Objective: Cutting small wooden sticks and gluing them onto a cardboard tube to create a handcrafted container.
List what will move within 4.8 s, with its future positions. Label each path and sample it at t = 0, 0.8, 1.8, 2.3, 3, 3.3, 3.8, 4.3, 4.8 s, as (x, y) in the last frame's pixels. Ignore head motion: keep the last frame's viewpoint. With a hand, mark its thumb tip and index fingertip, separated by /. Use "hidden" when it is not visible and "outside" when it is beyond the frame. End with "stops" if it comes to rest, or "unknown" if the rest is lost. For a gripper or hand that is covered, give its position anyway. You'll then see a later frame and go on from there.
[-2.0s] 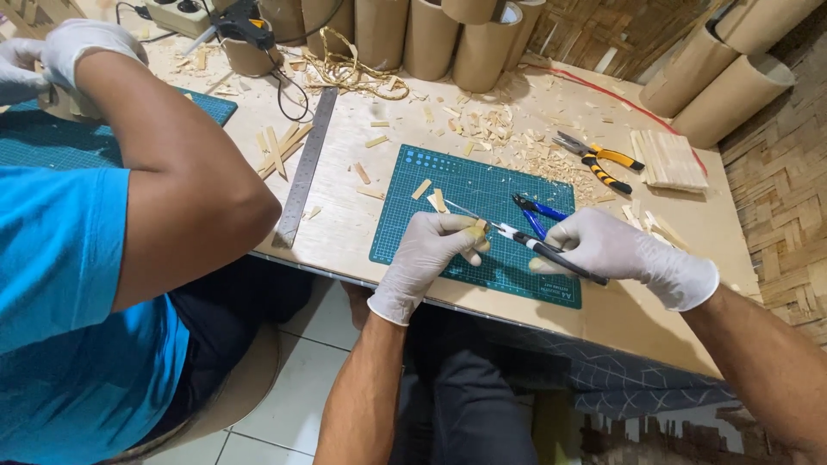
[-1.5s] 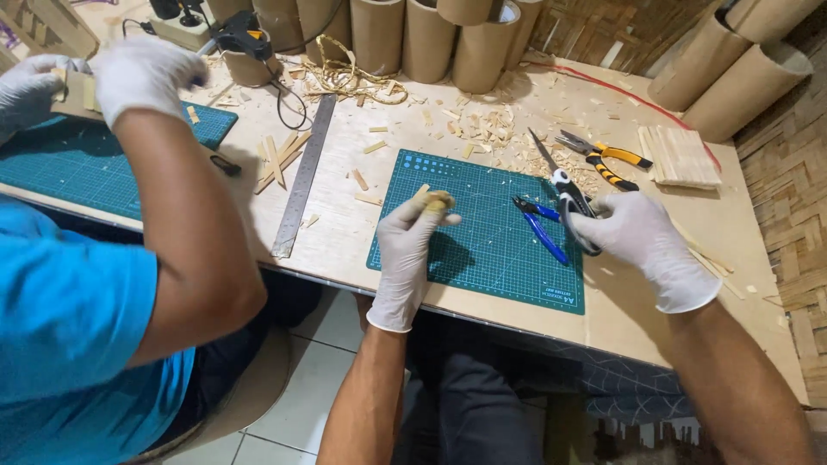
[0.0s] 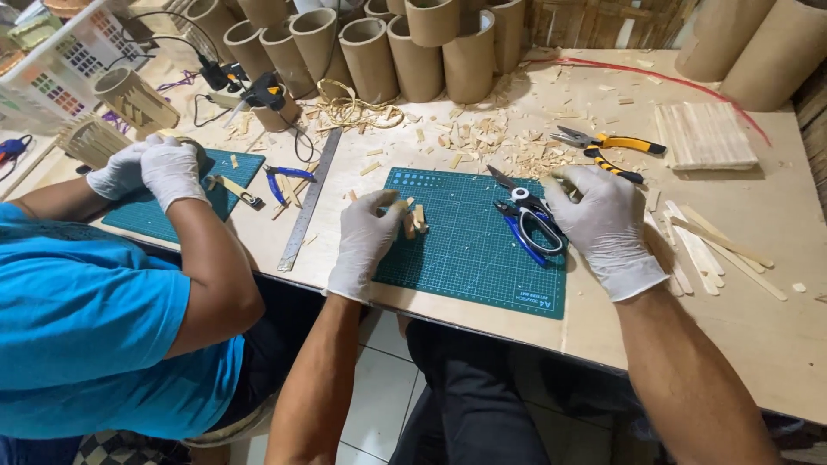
short wooden stick piece: (403, 205) hidden (391, 211) (394, 210) (405, 183) (411, 171) (492, 191) (498, 209) (502, 210)
short wooden stick piece: hidden hidden (674, 182) (627, 180) (605, 159) (597, 151) (518, 198) (515, 200) (512, 206)
left hand: (406, 206)/(398, 193) (411, 224)/(406, 216) (387, 227)/(379, 210) (374, 225)/(372, 206) (389, 215)/(398, 230) (406, 179)/(410, 179) (491, 201)/(496, 198) (501, 212)/(508, 202) (515, 220)/(514, 201)
right hand: (542, 178)/(553, 174) (673, 215)/(681, 207) (682, 176)/(690, 166) (636, 180)/(628, 166) (636, 168)/(637, 157) (608, 160)/(613, 149) (520, 207)/(520, 194) (520, 198)/(520, 183) (520, 203)/(526, 191)

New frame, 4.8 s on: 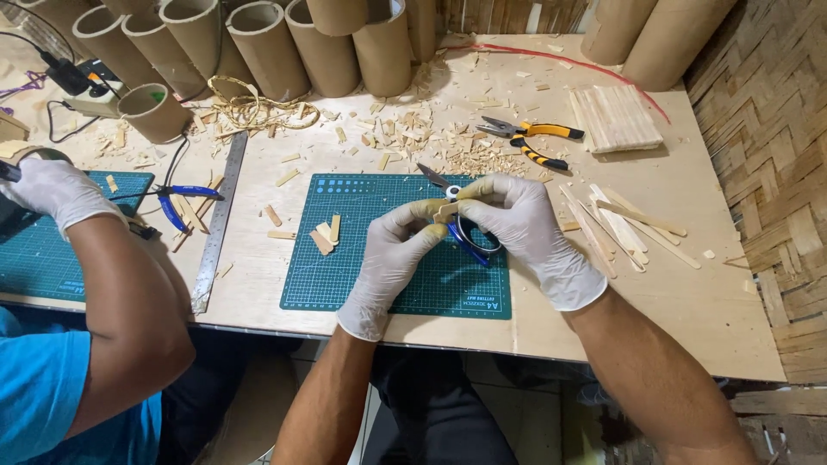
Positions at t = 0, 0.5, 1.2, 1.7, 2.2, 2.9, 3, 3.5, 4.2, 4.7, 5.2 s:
short wooden stick piece: (439, 217) (432, 209) (451, 228) (445, 232) (446, 232) (445, 235) (443, 234) (454, 232) (445, 230) (445, 226) (439, 219)
short wooden stick piece: (448, 209) (451, 200) (453, 223) (467, 219) (450, 233) (448, 237) (448, 236) (458, 234) (450, 233) (450, 229) (448, 223)
left hand: (454, 228)/(450, 205) (426, 209)/(430, 198) (451, 227)/(451, 212) (443, 220)/(448, 219) (447, 228)/(454, 228) (446, 235)/(445, 230) (447, 235)/(445, 230) (457, 232)/(455, 227) (447, 231)/(451, 223) (447, 227)/(449, 219) (447, 222)/(448, 215)
right hand: (457, 206)/(462, 192) (456, 199)/(459, 184) (446, 215)/(448, 205) (432, 271)/(435, 195) (432, 254)/(436, 208) (433, 256)/(439, 214) (435, 254)/(437, 215) (451, 250)/(448, 210) (431, 254)/(437, 205) (441, 247)/(442, 204) (436, 245)/(443, 201)

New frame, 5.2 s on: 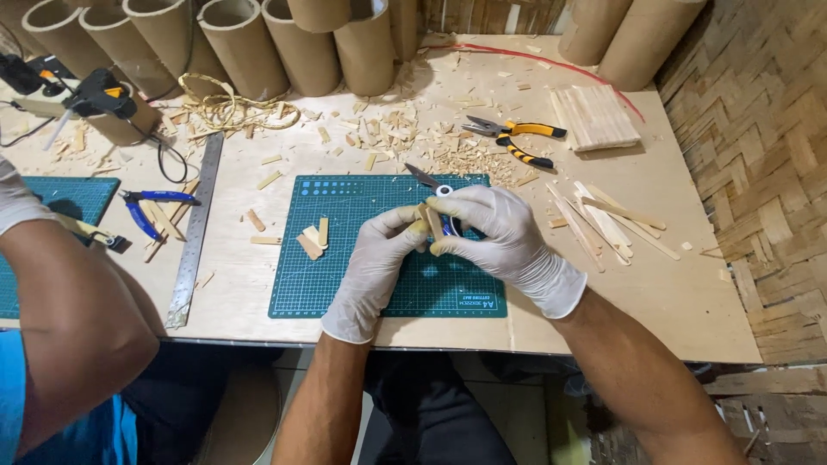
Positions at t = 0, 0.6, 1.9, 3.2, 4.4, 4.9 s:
short wooden stick piece: (425, 220) (360, 184) (307, 223) (391, 192) (405, 198) (392, 206)
short wooden stick piece: (435, 223) (533, 162) (519, 176) hidden hidden hidden
long brown wooden stick: hidden hidden hidden hidden (567, 198) (401, 173)
left hand: (433, 223)/(433, 215) (368, 185)/(363, 173) (322, 231)/(307, 221) (395, 196)/(398, 187) (395, 203)/(398, 194) (405, 216)/(401, 205)
right hand: (423, 247)/(430, 202) (533, 186)/(526, 146) (525, 190)/(516, 167) (584, 163)/(586, 156) (577, 223)/(571, 217) (421, 206)/(416, 194)

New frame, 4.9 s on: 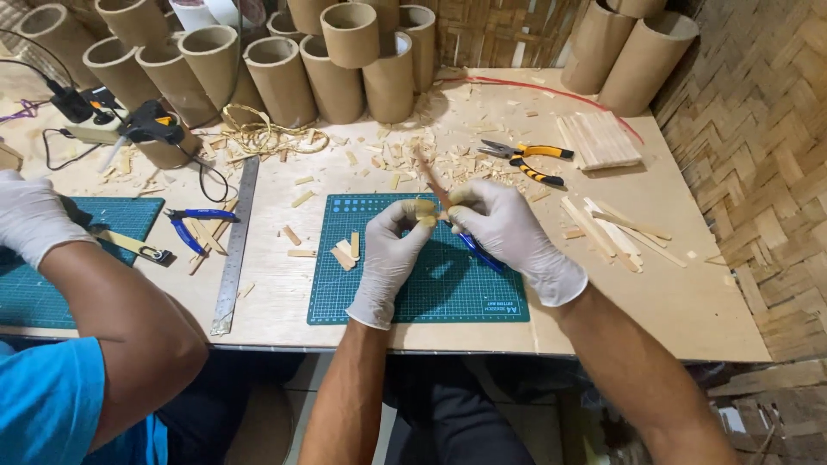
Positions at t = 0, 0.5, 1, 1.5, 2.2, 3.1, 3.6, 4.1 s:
short wooden stick piece: (425, 213) (438, 212) (426, 220) (428, 213) (428, 214) (434, 221) (429, 224) (436, 234)
long brown wooden stick: (434, 183) (462, 166) (439, 184) (426, 193) (434, 189) (418, 191) (406, 191) (424, 197)
left hand: (437, 222)/(434, 212) (447, 225)/(437, 208) (447, 227)/(437, 208) (438, 219)/(431, 204) (437, 216)/(431, 207) (434, 218)/(433, 201) (421, 213)/(430, 204) (429, 223)/(440, 217)
right hand: (451, 213)/(447, 202) (450, 208)/(457, 199) (443, 221)/(444, 213) (444, 224)/(437, 215) (444, 221)/(441, 212) (436, 225)/(443, 204) (434, 241)/(436, 214) (441, 259)/(429, 212)

